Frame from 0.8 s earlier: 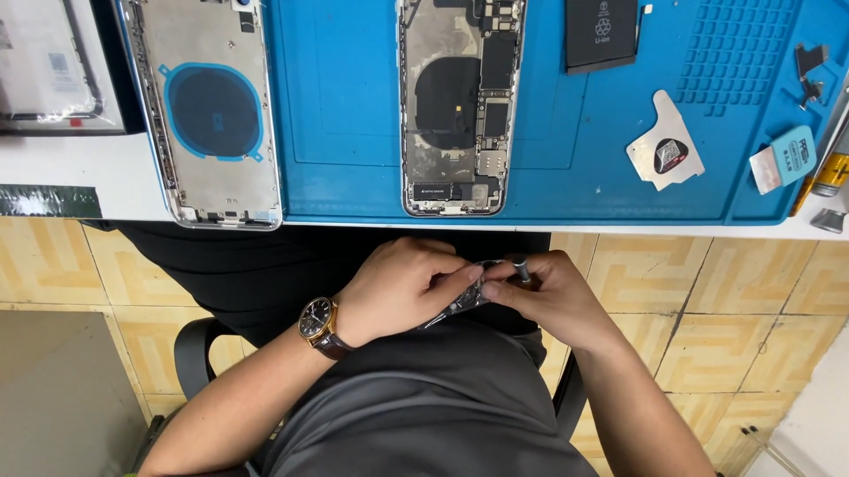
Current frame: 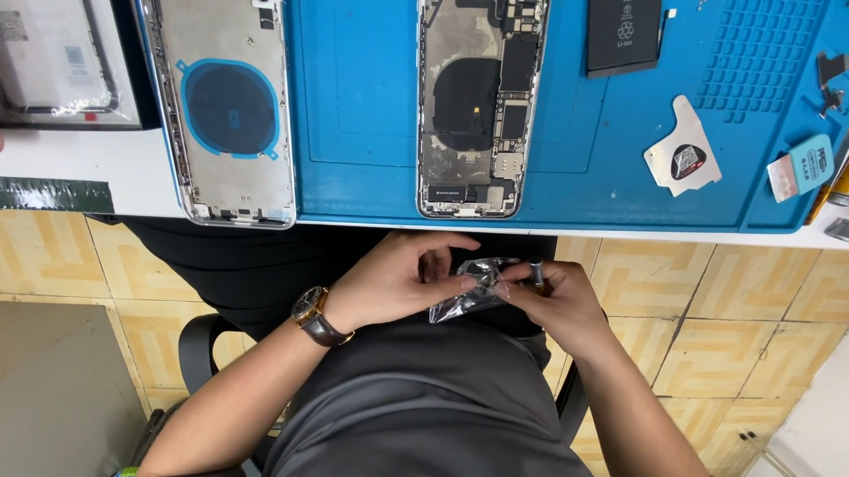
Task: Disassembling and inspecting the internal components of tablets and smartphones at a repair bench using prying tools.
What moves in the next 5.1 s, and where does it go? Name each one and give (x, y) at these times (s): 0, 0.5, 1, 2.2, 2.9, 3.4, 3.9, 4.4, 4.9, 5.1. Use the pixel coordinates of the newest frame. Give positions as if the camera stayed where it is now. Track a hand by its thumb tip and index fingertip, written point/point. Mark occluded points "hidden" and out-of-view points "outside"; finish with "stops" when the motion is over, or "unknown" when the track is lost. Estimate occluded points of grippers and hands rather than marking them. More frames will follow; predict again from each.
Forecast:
small clear plastic parts bag: (471, 290) (485, 277) (513, 282) (477, 280) (523, 276) (487, 273) (502, 266) (483, 285) (490, 292) (490, 288)
precision screwdriver with silver cap: (537, 276) (545, 281) (541, 302) (534, 370) (497, 344) (509, 360) (515, 322) (518, 301) (524, 317) (515, 312)
left hand: (470, 286)/(478, 252) (469, 274)/(468, 270) (500, 303)/(493, 255) (465, 238)/(475, 253) (494, 290)/(501, 288) (458, 241)/(463, 259) (465, 251)/(465, 268) (467, 262)/(464, 281) (465, 256)/(457, 279) (465, 254)/(460, 278)
right hand: (496, 284)/(496, 278) (515, 286)/(517, 278) (519, 276)/(513, 275) (496, 342)/(504, 315) (513, 306)/(484, 297) (511, 323)/(483, 320) (496, 288)/(499, 274) (505, 284)/(503, 262) (498, 311)/(498, 296) (512, 299)/(494, 295)

